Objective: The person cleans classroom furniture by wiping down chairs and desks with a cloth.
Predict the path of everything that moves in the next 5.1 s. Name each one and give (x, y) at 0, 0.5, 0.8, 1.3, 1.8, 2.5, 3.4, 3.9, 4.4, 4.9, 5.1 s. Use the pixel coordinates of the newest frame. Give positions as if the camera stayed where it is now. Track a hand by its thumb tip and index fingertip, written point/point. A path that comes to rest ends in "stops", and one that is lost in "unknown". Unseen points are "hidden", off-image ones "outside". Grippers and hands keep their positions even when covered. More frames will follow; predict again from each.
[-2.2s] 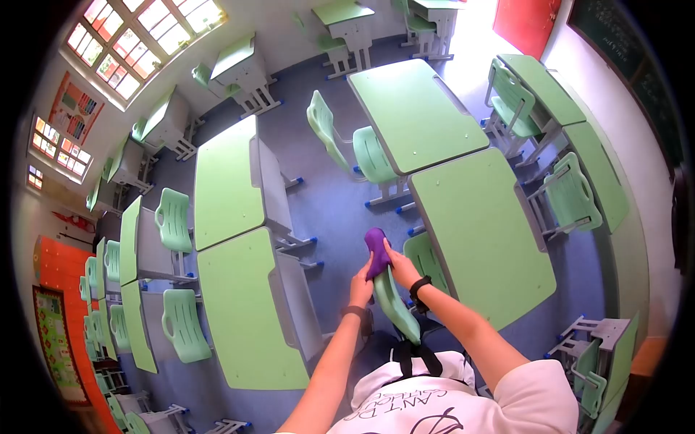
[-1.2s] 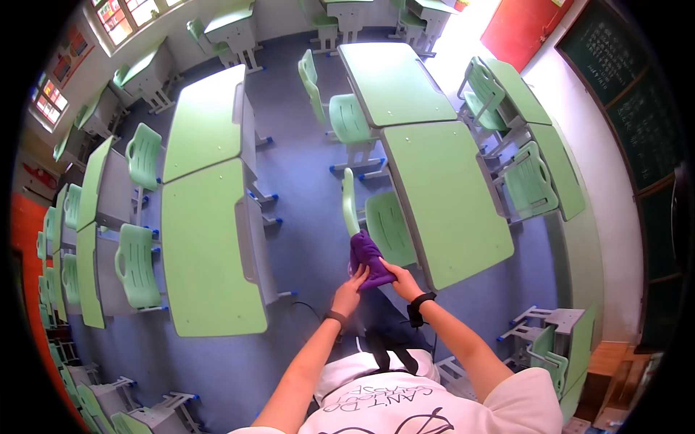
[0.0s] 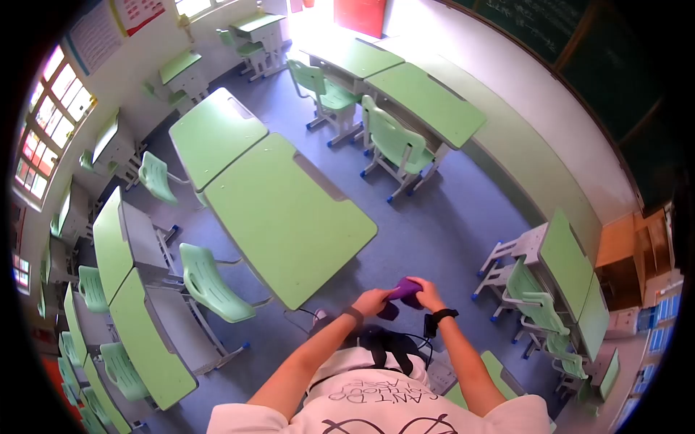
purple cleaning cloth: (404, 293) (441, 248) (445, 180) (405, 125) (362, 62) (377, 103) (415, 135) (421, 115) (372, 73) (375, 98) (378, 103)
left hand: (382, 301)/(398, 287) (427, 248)/(435, 241) (427, 181)/(434, 176) (391, 132)/(394, 125) (359, 72)/(359, 61) (379, 119)/(375, 103) (417, 157)/(419, 138) (408, 120)/(410, 114) (361, 83)/(362, 70) (377, 115)/(373, 100) (380, 120)/(377, 104)
right hand: (418, 291)/(408, 277) (454, 248)/(446, 234) (456, 181)/(449, 172) (411, 115)/(406, 113) (379, 63)/(368, 55) (394, 113)/(380, 101) (440, 139)/(423, 129) (431, 108)/(420, 107) (385, 74)/(374, 67) (391, 109)/(378, 96) (395, 112)/(381, 100)

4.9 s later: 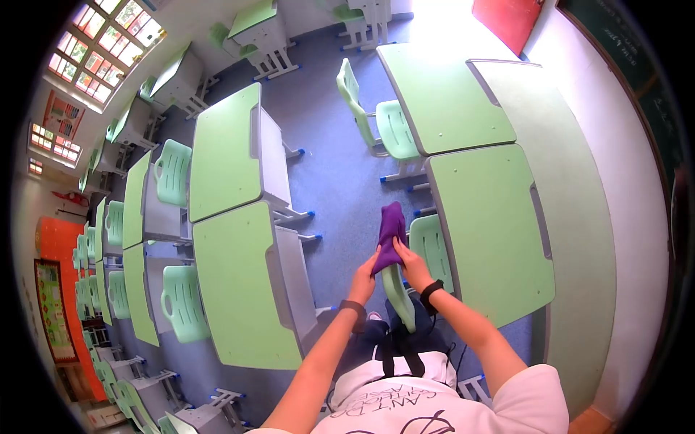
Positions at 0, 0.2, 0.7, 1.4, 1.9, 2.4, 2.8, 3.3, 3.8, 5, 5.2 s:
purple cleaning cloth: (391, 237) (385, 252) (386, 297) (428, 342) (502, 293) (490, 293) (487, 277) (476, 214) (472, 175) (524, 262) (524, 263)
left hand: (372, 271)/(380, 246) (368, 282)/(378, 258) (368, 324)/(384, 306) (412, 350)/(424, 343) (480, 319)/(492, 305) (474, 326)/(483, 302) (477, 302)/(481, 282) (476, 236)/(475, 214) unknown
right hand: (405, 263)/(395, 237) (402, 276)/(392, 252) (409, 322)/(394, 303) (456, 344)/(445, 336) (518, 314)/(514, 306) (501, 318)/(498, 300) (494, 301)/(492, 278) (486, 239)/(481, 212) (483, 195)/(476, 168) (536, 280)/(534, 262) (533, 287)/(535, 264)

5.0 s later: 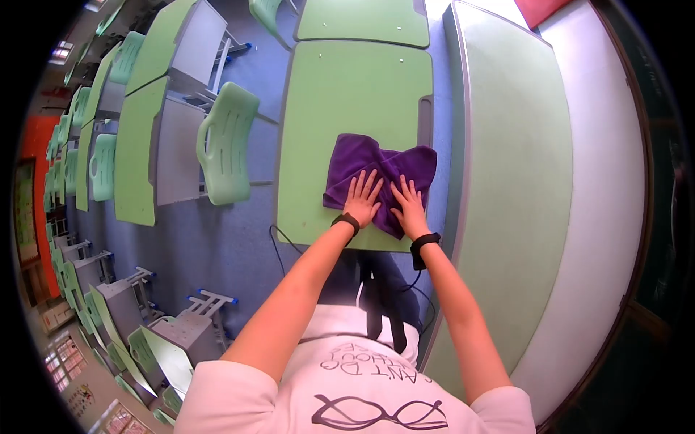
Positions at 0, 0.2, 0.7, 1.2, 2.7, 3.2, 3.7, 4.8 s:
purple cleaning cloth: (379, 180) (380, 182) (384, 165) (391, 106) (392, 122) (378, 185) hidden (366, 192)
right hand: (393, 212)/(392, 185) (387, 220)/(395, 189) (394, 199)/(395, 166) (409, 132)/(400, 100) (403, 148)/(407, 121) (388, 213)/(395, 187) unknown

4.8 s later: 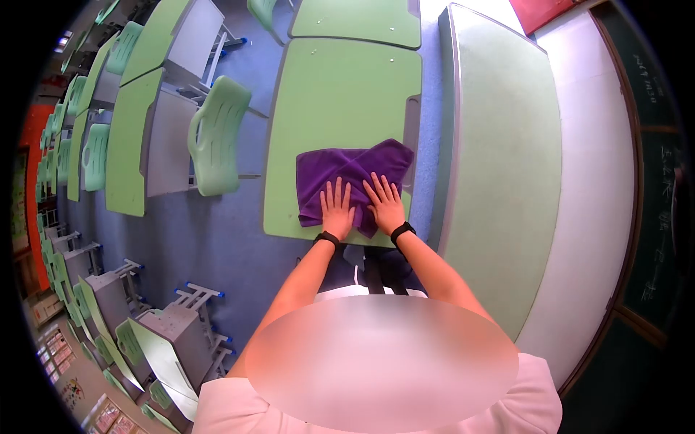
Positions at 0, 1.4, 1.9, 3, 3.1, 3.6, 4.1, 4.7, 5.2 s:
purple cleaning cloth: (354, 187) (357, 156) (350, 148) (346, 114) (347, 111) (344, 122) (313, 165) (310, 145) (319, 185)
left hand: (354, 208)/(348, 183) (344, 176)/(351, 153) (331, 166)/(342, 150) (337, 125)/(333, 107) (338, 122)/(333, 103) (338, 145)/(335, 121) (308, 198)/(303, 173) (304, 174)/(298, 147) (327, 234)/(315, 196)
right hand: (369, 205)/(366, 181) (291, 155)/(286, 144) (350, 161)/(338, 155) (389, 114)/(347, 112) (390, 110)/(348, 108) (378, 134)/(374, 136) (315, 196)/(328, 160) (311, 174)/(323, 144) (330, 218)/(329, 188)

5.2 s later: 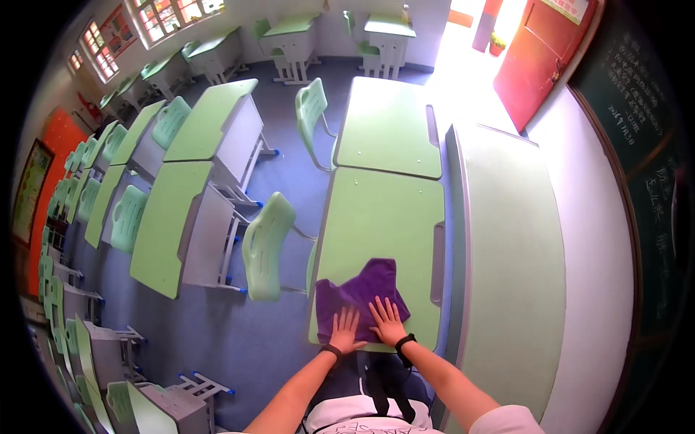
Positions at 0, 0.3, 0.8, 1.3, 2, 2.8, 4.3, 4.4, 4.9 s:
purple cleaning cloth: (362, 302) (397, 316) (397, 321) (313, 330) (189, 345) (159, 274) (155, 206) (158, 199) (169, 174)
left hand: (366, 343)/(357, 311) (392, 352)/(395, 324) (378, 352)/(389, 338) (294, 357)/(299, 350) (184, 355)/(183, 347) (173, 304)/(162, 286) (154, 222)/(151, 204) (157, 214)/(154, 197) (167, 188)/(165, 172)
right hand: (370, 329)/(371, 304) (406, 340)/(408, 320) (407, 341)/(408, 323) (321, 343)/(322, 337) (186, 331)/(188, 327) (173, 282)/(165, 277) (155, 219)/(157, 204) (158, 211)/(160, 196) unknown

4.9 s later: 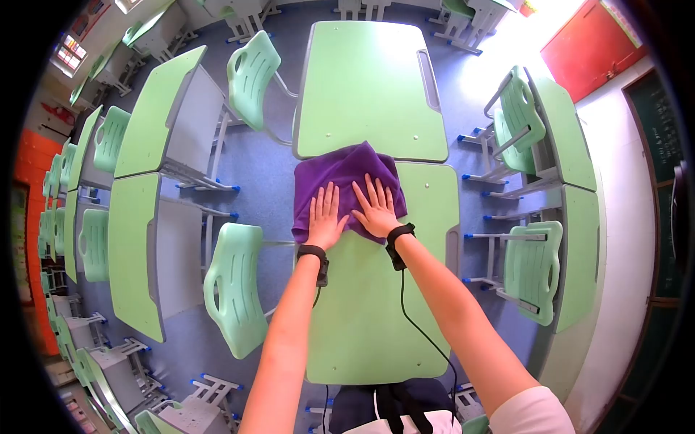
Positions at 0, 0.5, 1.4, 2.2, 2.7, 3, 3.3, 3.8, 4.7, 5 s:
purple cleaning cloth: (347, 191) (365, 195) (407, 314) (353, 350) (353, 328) (346, 323) (329, 319) (295, 347) (132, 372) (117, 334)
left hand: (346, 217)/(335, 187) (367, 223)/(358, 197) (400, 345)/(403, 325) unknown

